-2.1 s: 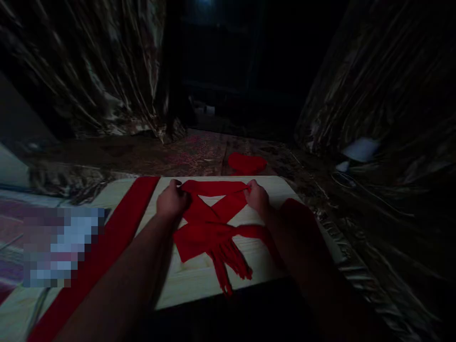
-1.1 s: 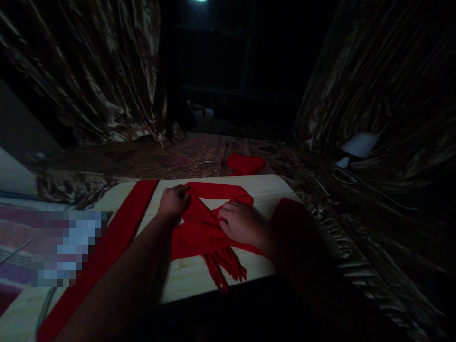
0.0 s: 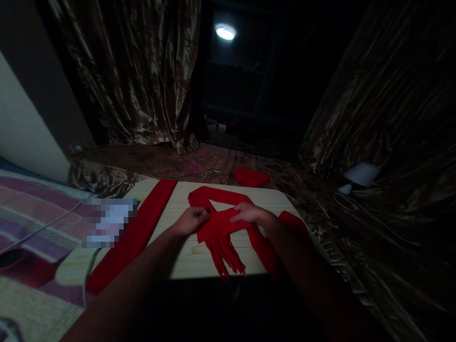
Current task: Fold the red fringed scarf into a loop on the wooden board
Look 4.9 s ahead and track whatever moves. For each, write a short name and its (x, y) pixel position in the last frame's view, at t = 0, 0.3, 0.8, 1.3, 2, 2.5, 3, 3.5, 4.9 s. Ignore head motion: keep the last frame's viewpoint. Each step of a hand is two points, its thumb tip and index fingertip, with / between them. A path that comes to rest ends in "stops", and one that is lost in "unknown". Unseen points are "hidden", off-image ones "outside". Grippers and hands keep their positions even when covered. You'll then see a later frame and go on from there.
left hand: (211, 215)/(205, 221) (211, 216)/(208, 220) (212, 218)/(209, 224) (213, 220)/(209, 223) (217, 229)/(224, 214) (219, 227)/(223, 213) (218, 227)/(219, 209) (214, 209)/(210, 211) unknown
right hand: (230, 224)/(229, 220) (231, 224)/(232, 219) (239, 221)/(233, 209) (274, 227)/(269, 221) (248, 204)/(245, 196) (253, 202)/(251, 191) (233, 206)/(233, 207) (232, 211)/(236, 204) (198, 241)/(198, 242)

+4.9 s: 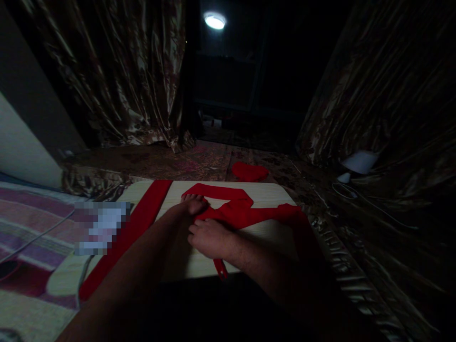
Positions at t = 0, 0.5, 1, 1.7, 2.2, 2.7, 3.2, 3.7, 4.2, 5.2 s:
red fringed scarf: (222, 215) (222, 214) (223, 215) (222, 219) (223, 219) (221, 218) (225, 218) (230, 215) (229, 219) (230, 221)
right hand: (195, 241)/(195, 242) (198, 243)/(200, 246) (199, 241)/(200, 242) (237, 200)/(238, 192) (248, 197)/(246, 191) (242, 198)/(239, 185) (233, 211)/(234, 198) (245, 207)/(244, 204) (243, 231)/(241, 231) (229, 283)/(235, 280)

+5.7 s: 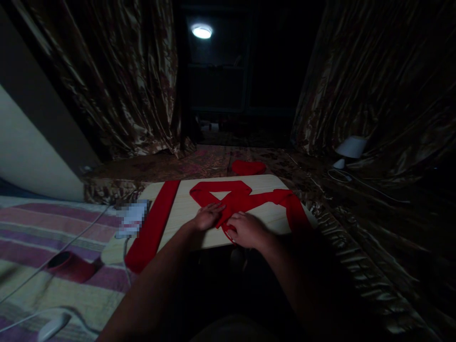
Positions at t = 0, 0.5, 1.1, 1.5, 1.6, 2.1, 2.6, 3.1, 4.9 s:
right hand: (228, 230)/(228, 229) (224, 233)/(223, 218) (229, 237)/(231, 229) (240, 230)/(243, 233) (243, 220)/(243, 222) (238, 210)/(233, 206) (235, 212)/(230, 202) (236, 213)/(231, 207) (297, 203)/(299, 192)

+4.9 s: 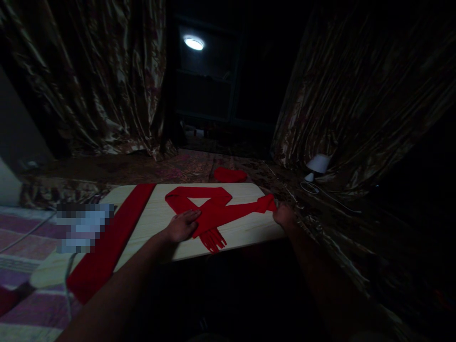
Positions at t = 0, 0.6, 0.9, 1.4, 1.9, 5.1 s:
right hand: (274, 211)/(276, 200) (265, 216)/(262, 206) (253, 212)/(251, 207) (252, 211)/(250, 204) (262, 197)/(261, 193) (271, 206)/(270, 203)

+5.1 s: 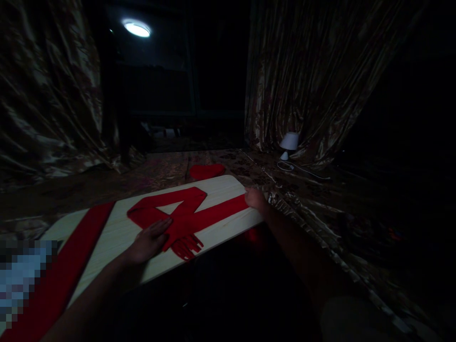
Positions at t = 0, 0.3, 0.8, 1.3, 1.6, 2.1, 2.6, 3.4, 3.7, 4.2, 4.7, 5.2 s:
left hand: (167, 234)/(172, 222) (167, 233)/(171, 221) (162, 238)/(168, 221) (165, 249)/(171, 234) (167, 247)/(171, 232) (166, 248)/(173, 231) (171, 240)/(171, 234) (169, 218)/(170, 222) (169, 217)/(169, 221) (169, 215)/(168, 219) (167, 212)/(166, 217) (167, 217)/(167, 221)
right hand: (245, 195)/(244, 192) (192, 225)/(189, 211) (203, 222)/(198, 218) (188, 233)/(176, 230) (198, 224)/(192, 225) (200, 217)/(198, 220) (202, 223)/(198, 227) (167, 260)/(181, 235) (183, 238)/(182, 233) (192, 236)/(182, 228) (193, 239)/(184, 235) (186, 253)/(188, 248)

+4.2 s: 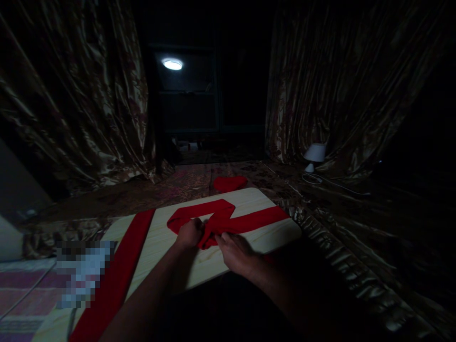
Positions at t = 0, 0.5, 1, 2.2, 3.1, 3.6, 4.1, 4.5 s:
red fringed scarf: (212, 225) (213, 226) (213, 230) (214, 235) (212, 233) (212, 231) (212, 231) (217, 228)
left hand: (202, 225)/(201, 229) (201, 222)/(199, 227) (201, 227)/(200, 231) (182, 216)/(177, 212) (181, 222)/(181, 216) (193, 222)/(187, 211) (199, 231)/(205, 224) (212, 239)/(212, 227)
right hand: (226, 248)/(216, 239) (228, 251)/(218, 246) (223, 265)/(224, 260) (235, 212)/(232, 206) (228, 206)/(222, 204) (213, 211)/(216, 202) (224, 217)/(223, 219) (230, 233)/(227, 227)

